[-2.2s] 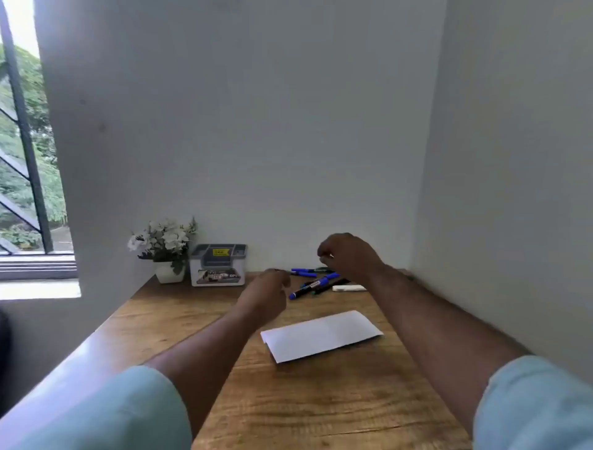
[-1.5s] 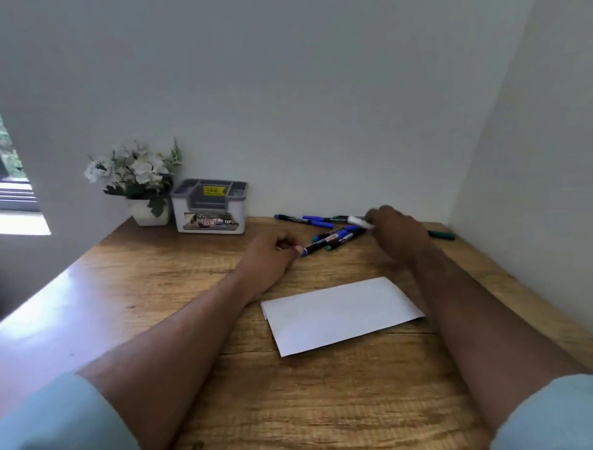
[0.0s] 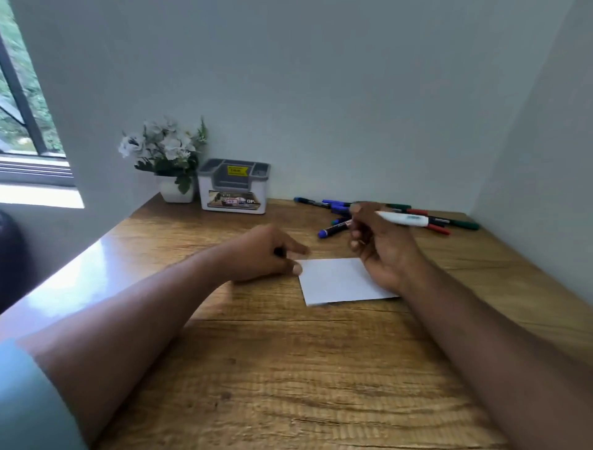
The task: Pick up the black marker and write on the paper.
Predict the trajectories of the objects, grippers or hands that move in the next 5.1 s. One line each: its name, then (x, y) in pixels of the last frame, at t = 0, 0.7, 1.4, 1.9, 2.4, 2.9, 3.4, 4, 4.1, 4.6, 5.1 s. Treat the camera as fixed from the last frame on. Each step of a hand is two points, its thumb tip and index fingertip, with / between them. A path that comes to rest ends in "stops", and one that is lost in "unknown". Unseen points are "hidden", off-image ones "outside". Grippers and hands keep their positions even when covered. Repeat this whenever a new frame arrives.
white folded paper: (350, 280) (349, 291) (348, 295) (348, 295) (348, 295) (348, 296) (347, 295) (347, 294) (348, 294) (349, 294) (346, 289)
white-barrelled black marker: (389, 217) (349, 246) (330, 254) (330, 257) (334, 254) (337, 249) (338, 245) (335, 254) (341, 245) (336, 247) (348, 231)
left hand: (302, 268)/(312, 255) (302, 286)/(316, 278) (301, 282)/(312, 280) (303, 282)/(312, 280) (303, 284)/(312, 280) (303, 283)/(312, 279) (303, 283)/(314, 278) (303, 283)/(313, 279) (304, 283)/(313, 277) (302, 285)/(313, 278) (305, 239)/(311, 224)
right hand: (347, 210)/(348, 210) (318, 259)/(318, 267) (299, 271)/(298, 281) (300, 277)/(300, 283) (301, 272)/(305, 281) (305, 268)/(311, 277) (308, 262)/(316, 276) (304, 272)/(307, 282) (317, 259)/(321, 273) (307, 261)/(313, 272) (329, 232)/(326, 226)

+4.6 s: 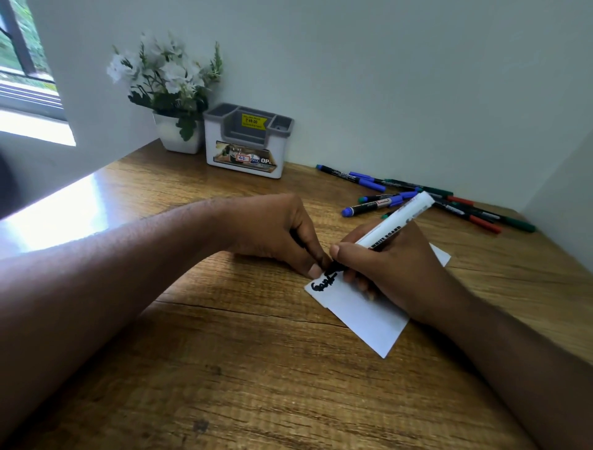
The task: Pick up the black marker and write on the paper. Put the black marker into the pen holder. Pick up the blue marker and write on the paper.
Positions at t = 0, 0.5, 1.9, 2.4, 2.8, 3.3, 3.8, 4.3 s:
white-barrelled black marker: (382, 233) (402, 214) (319, 179) (332, 80) (283, 118) (283, 123) stops
thick blue permanent marker: (378, 204) (378, 204) (378, 204) (378, 204) (378, 204) (368, 204) (358, 156) (405, 201)
left hand: (320, 274)/(335, 267) (333, 216)/(341, 197) (289, 152)/(290, 155) (272, 174)/(272, 146) (270, 179)/(270, 139) (297, 201)/(314, 190) (336, 190)/(337, 158) (377, 220)/(374, 230)
right hand: (331, 245)/(336, 260) (369, 211)/(364, 202) (338, 209)/(334, 146) (318, 97)/(327, 84) (284, 124)/(293, 85) (377, 209)/(360, 207) (342, 166)/(344, 164) (385, 185)/(364, 203)

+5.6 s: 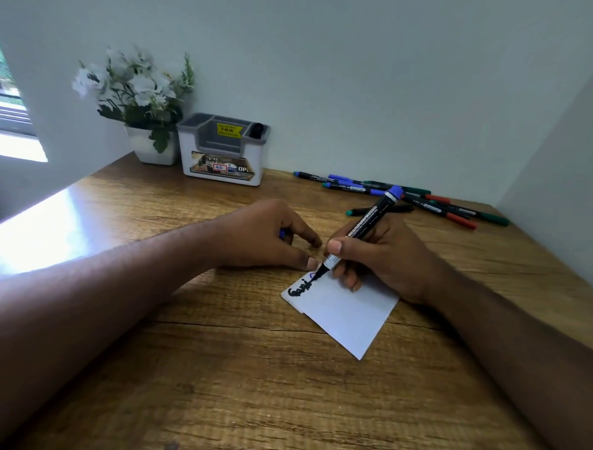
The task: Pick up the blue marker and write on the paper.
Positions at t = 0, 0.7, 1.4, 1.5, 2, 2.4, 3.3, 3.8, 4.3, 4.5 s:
white folded paper: (351, 299) (351, 298) (352, 298) (352, 298) (351, 298) (351, 299) (346, 287) stops
thick blue permanent marker: (360, 229) (363, 226) (368, 222) (367, 222) (360, 228) (367, 221) (378, 210) (378, 209) (346, 214) (342, 219)
left hand: (318, 261)/(329, 240) (316, 258)/(328, 238) (318, 259)/(329, 240) (318, 258)/(329, 240) (317, 259)/(329, 238) (320, 259)/(329, 238) (313, 215)/(322, 182) (319, 223)/(335, 184) (302, 183)/(325, 177) (303, 189)/(328, 185)
right hand: (327, 243)/(323, 254) (329, 238)/(328, 248) (333, 234)/(335, 247) (334, 233)/(335, 249) (325, 241)/(327, 254) (334, 230)/(333, 243) (339, 218)/(335, 207) (337, 215)/(337, 205) (314, 219)/(336, 216) (303, 223)/(325, 223)

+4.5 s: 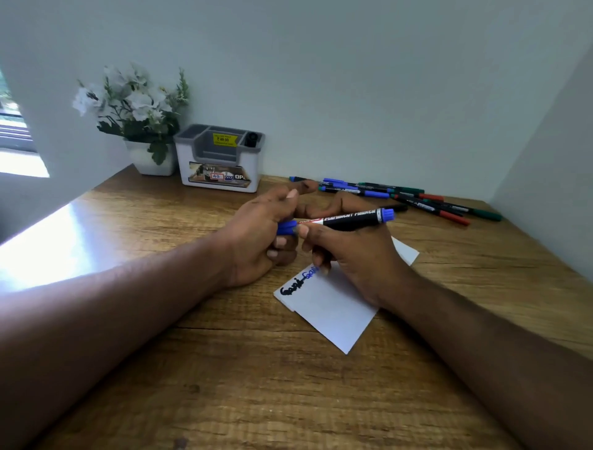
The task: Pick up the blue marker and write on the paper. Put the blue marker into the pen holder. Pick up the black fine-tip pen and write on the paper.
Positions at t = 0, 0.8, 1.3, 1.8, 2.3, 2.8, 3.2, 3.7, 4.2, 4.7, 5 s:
white folded paper: (345, 290) (345, 290) (345, 290) (345, 290) (345, 290) (345, 290) (345, 290) (345, 290) (345, 290) (332, 289) (333, 289)
thick blue permanent marker: (335, 222) (277, 186) (229, 99) (228, 143) stops
black fine-tip pen: (385, 209) (385, 209) (385, 209) (385, 209) (385, 209) (375, 180) (369, 211) (389, 201) (368, 210) (360, 216) (358, 219)
left hand: (297, 194)/(321, 190) (220, 175)/(227, 172) (200, 161)/(205, 176) (216, 160)/(214, 178) (277, 221)/(284, 190) (281, 194)/(276, 212) (320, 211)/(304, 212) (302, 187)/(282, 227) (302, 200)/(300, 225) (307, 211)/(295, 238) (306, 209)/(295, 238)
right hand: (298, 227)/(319, 226) (297, 177)/(268, 155) (233, 91)/(236, 58) (221, 95)/(234, 91) (387, 218)/(363, 201) (353, 187)/(353, 190) (338, 211)/(333, 211) (364, 194)/(344, 205) (336, 226)/(334, 229) (329, 234)/(328, 243) (326, 239)/(327, 247)

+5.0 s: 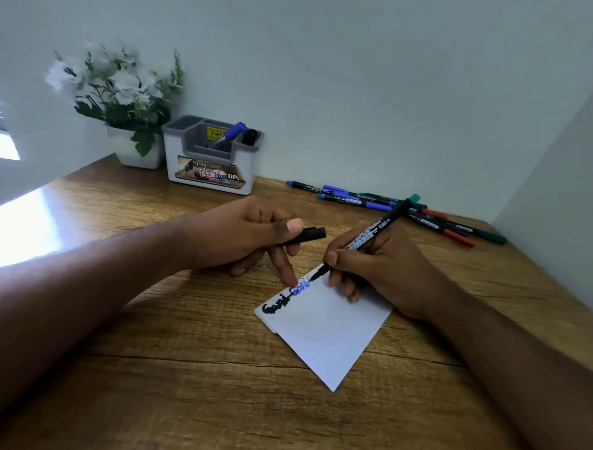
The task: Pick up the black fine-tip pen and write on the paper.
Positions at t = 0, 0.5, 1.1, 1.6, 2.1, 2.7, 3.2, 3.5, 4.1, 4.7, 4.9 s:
black fine-tip pen: (365, 237) (370, 233) (370, 232) (370, 229) (372, 228) (385, 227) (400, 219) (394, 220) (357, 222) (333, 178) (320, 173)
left hand: (307, 221)/(291, 251) (308, 221)/(291, 252) (308, 222)/(290, 252) (308, 222)/(290, 254) (308, 223)/(291, 252) (308, 224)/(294, 250) (301, 217)/(294, 236) (301, 218)/(296, 237) (305, 221)/(300, 238) (293, 189)/(287, 209) (288, 180)/(274, 205)
right hand: (326, 255)/(326, 265) (331, 250)/(331, 261) (331, 251)/(332, 259) (332, 247)/(332, 256) (334, 247)/(335, 256) (337, 247)/(340, 238) (348, 232)/(354, 219) (341, 230)/(346, 219) (338, 200)/(345, 213) (354, 182)/(376, 175) (324, 206)/(315, 168)

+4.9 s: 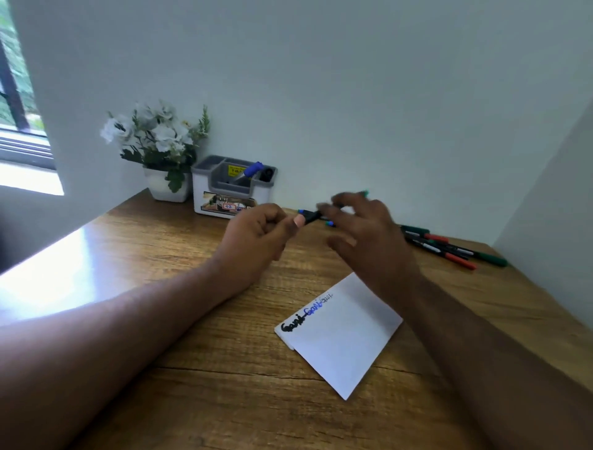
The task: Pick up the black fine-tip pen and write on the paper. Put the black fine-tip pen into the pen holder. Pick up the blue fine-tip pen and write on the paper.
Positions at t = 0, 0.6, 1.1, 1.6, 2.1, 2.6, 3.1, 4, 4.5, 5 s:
black fine-tip pen: (329, 209) (306, 126) (275, 137) (263, 159) stops
blue fine-tip pen: (322, 216) (322, 216) (322, 216) (322, 216) (323, 217) (328, 203) (364, 241) (375, 254) stops
left hand: (302, 215)/(289, 236) (259, 208)/(259, 189) (261, 198)/(262, 193) (263, 207)/(264, 199) (275, 224)/(276, 203) (298, 231)/(296, 192) (307, 245)/(311, 259) (315, 273)/(330, 273) (313, 277)/(326, 277) (314, 279)/(327, 280)
right hand: (333, 235)/(324, 203) (306, 129)/(305, 129) (266, 155)/(272, 158) (263, 162)/(278, 162) (325, 216)/(315, 204) (315, 195)/(323, 193) (350, 235)/(325, 240) (346, 269)/(343, 275) stops

